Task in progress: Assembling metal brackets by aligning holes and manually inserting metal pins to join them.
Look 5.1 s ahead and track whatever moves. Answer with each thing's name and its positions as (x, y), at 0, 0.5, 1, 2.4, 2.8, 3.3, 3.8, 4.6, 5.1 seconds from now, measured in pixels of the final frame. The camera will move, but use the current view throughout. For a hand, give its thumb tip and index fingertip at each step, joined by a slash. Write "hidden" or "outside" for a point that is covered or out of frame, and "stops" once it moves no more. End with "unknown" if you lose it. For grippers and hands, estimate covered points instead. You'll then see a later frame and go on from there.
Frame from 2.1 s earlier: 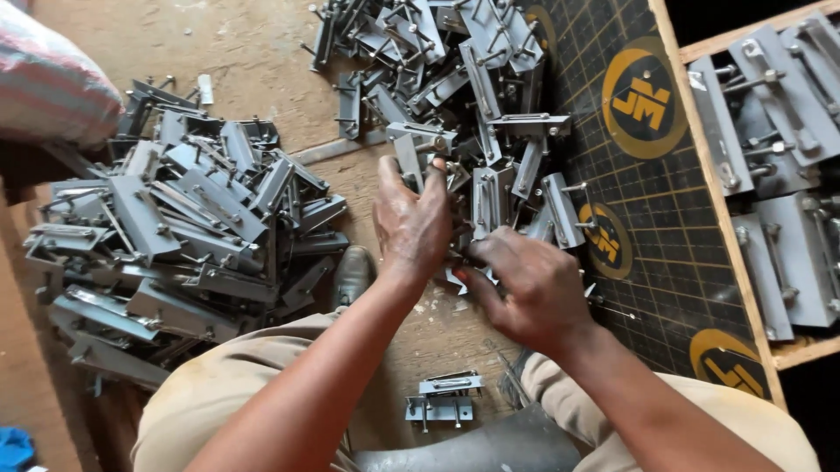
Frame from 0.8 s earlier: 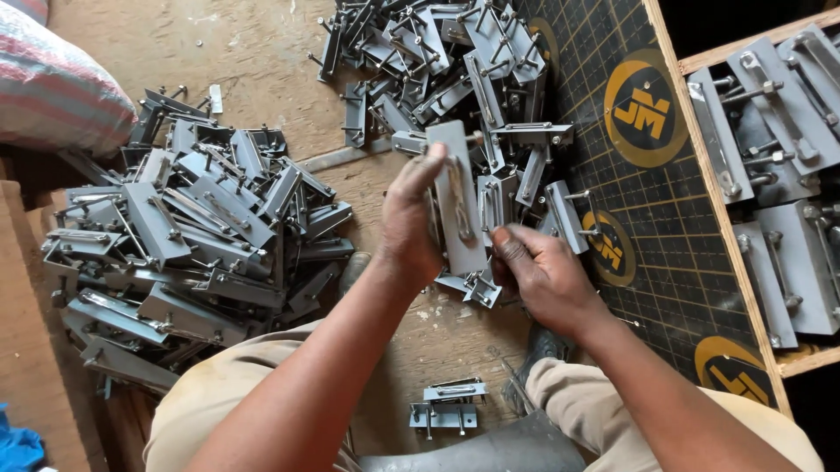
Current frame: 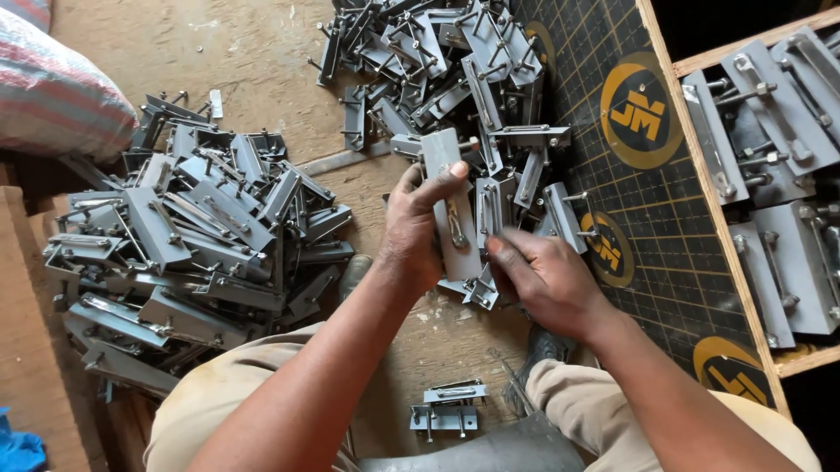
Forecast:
gray metal angle bracket with bolts: (453, 207) (451, 209) (460, 214) (470, 233) (491, 258) (491, 259) (491, 261) stops
left hand: (468, 164)/(450, 162) (475, 167)/(455, 161) (480, 174)/(458, 170) (451, 162)/(458, 159) (490, 190)/(502, 188) (483, 192)/(510, 192) (480, 192)/(507, 190) (491, 198)/(516, 198) (494, 195)/(519, 195)
right hand: (494, 243)/(494, 272) (498, 231)/(499, 279) (490, 251)/(490, 286) (517, 214)/(514, 216) (540, 191)/(527, 231) (543, 189)/(523, 239) (541, 197)/(531, 224) (543, 192)/(527, 233) (549, 196)/(535, 219)

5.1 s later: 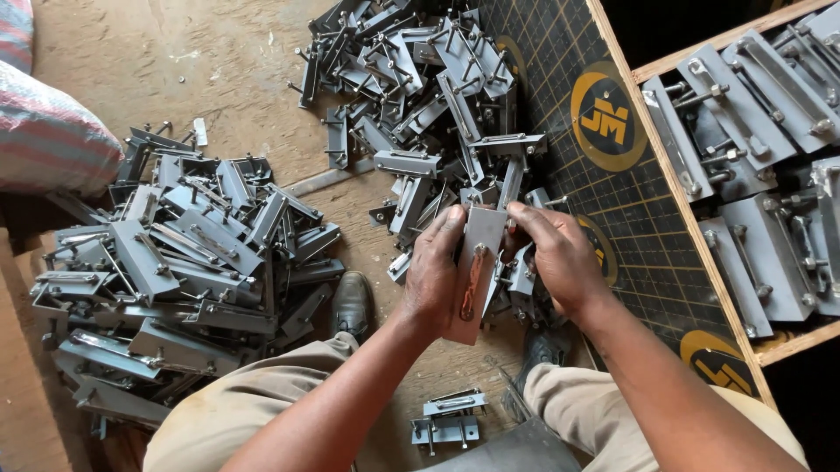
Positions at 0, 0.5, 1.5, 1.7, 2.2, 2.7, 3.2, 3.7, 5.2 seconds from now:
gray metal angle bracket with bolts: (474, 275) (471, 271) (428, 237) (432, 236) (470, 273) (472, 257) (468, 237) (475, 217) hidden
left hand: (468, 207)/(492, 205) (464, 201)/(488, 202) (396, 180)/(428, 197) (400, 183)/(431, 196) (462, 205)/(485, 211) (460, 196)/(479, 199) (449, 193)/(444, 183) (375, 205)/(401, 207) (46, 205)/(32, 197)
right hand: (522, 204)/(511, 227) (521, 202)/(498, 239) (463, 267)/(486, 309) (471, 257)/(490, 302) (506, 209)/(497, 238) (520, 193)/(499, 239) (457, 269)/(488, 219) (499, 215)/(460, 208) (92, 194)/(110, 186)

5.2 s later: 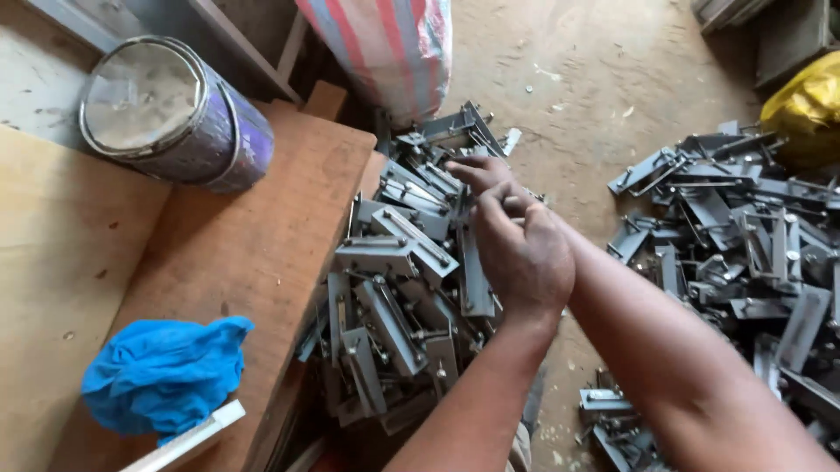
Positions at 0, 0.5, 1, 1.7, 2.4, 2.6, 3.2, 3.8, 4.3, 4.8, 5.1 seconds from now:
gray metal angle bracket with bolts: (701, 327) (701, 327) (699, 324) (697, 319) outside outside outside outside outside outside outside
left hand: (530, 214)/(511, 190) (643, 244)/(622, 222) outside/(830, 404) outside/(829, 374) outside outside outside outside outside outside outside
right hand: (447, 157)/(450, 152) (655, 321)/(649, 315) (697, 413)/(693, 411) (696, 345)/(720, 328) outside outside outside outside outside outside outside

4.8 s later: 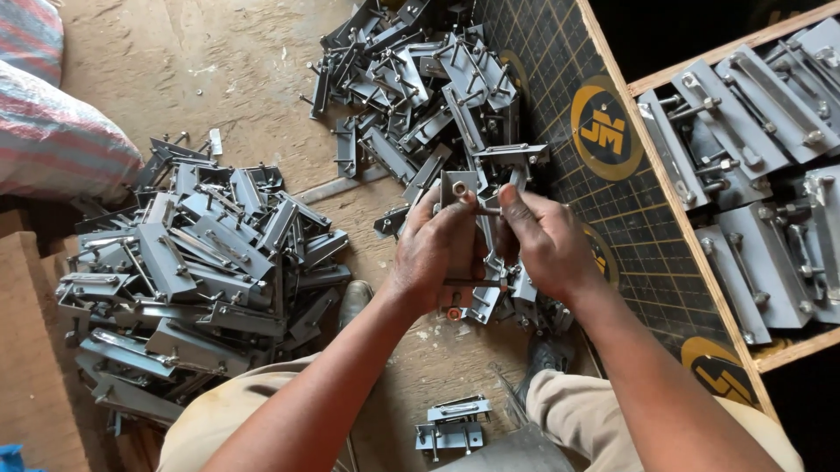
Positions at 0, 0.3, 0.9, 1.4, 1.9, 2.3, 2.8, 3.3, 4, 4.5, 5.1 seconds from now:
gray metal angle bracket with bolts: (459, 244) (459, 244) (460, 246) (462, 252) (459, 252) (453, 247) (446, 239) (425, 224) stops
left hand: (471, 196)/(473, 204) (470, 197)/(474, 204) (470, 195)/(475, 205) (483, 207)/(486, 217) (473, 199)/(478, 216) (474, 194)/(471, 212) (453, 182)/(456, 201) (421, 166)/(426, 185) (423, 167)/(425, 186) (420, 163)/(424, 184) (424, 169)/(428, 187)
right hand: (508, 192)/(502, 237) (501, 193)/(496, 227) (491, 204)/(497, 234) (490, 220)/(500, 223) (480, 227)/(490, 210) (497, 205)/(495, 235) (483, 215)/(482, 228) (467, 236)/(478, 263) (466, 239)/(482, 267) (459, 256)/(471, 252) (461, 251)/(482, 259)

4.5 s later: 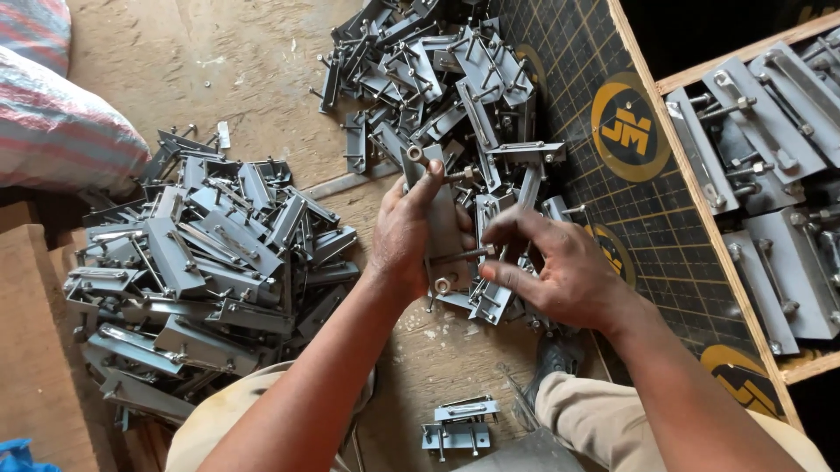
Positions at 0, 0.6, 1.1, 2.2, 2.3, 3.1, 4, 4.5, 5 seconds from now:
gray metal angle bracket with bolts: (440, 223) (444, 225) (443, 226) (442, 226) (447, 230) (442, 228) (468, 247) stops
left hand: (437, 161)/(440, 182) (441, 167)/(444, 185) (445, 168)/(450, 185) (439, 167)/(441, 184) (442, 169)/(445, 186) (442, 168)/(444, 185) (495, 196)/(494, 207) (495, 212)/(498, 214) (494, 217)/(497, 214)
right hand: (477, 259)/(488, 254) (480, 254)/(500, 261) (474, 252)/(500, 267) (474, 255)/(490, 266) (475, 240)/(500, 280) (463, 269)/(484, 263) (505, 211)/(504, 230) (513, 208)/(519, 241) (503, 222)/(508, 241)

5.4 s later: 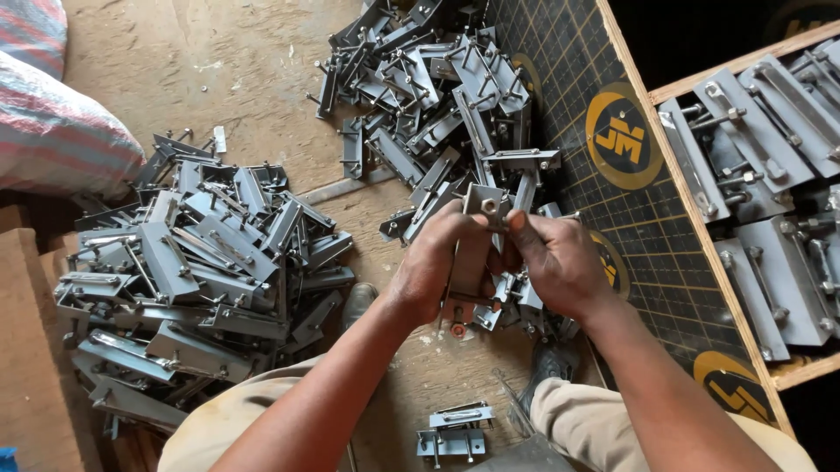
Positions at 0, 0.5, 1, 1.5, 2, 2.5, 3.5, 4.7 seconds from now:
gray metal angle bracket with bolts: (471, 260) (479, 241) (472, 260) (480, 270) stops
left hand: (486, 218)/(495, 220) (472, 194)/(474, 201) (457, 192)/(466, 196) (462, 202)/(477, 204) (463, 210)/(482, 220) stops
right hand: (515, 213)/(511, 259) (505, 223)/(513, 205) (511, 213)/(516, 197) (525, 202)/(515, 215) (532, 204)/(532, 256) (516, 215)/(514, 233) (519, 212)/(520, 241) (515, 219)/(514, 234)

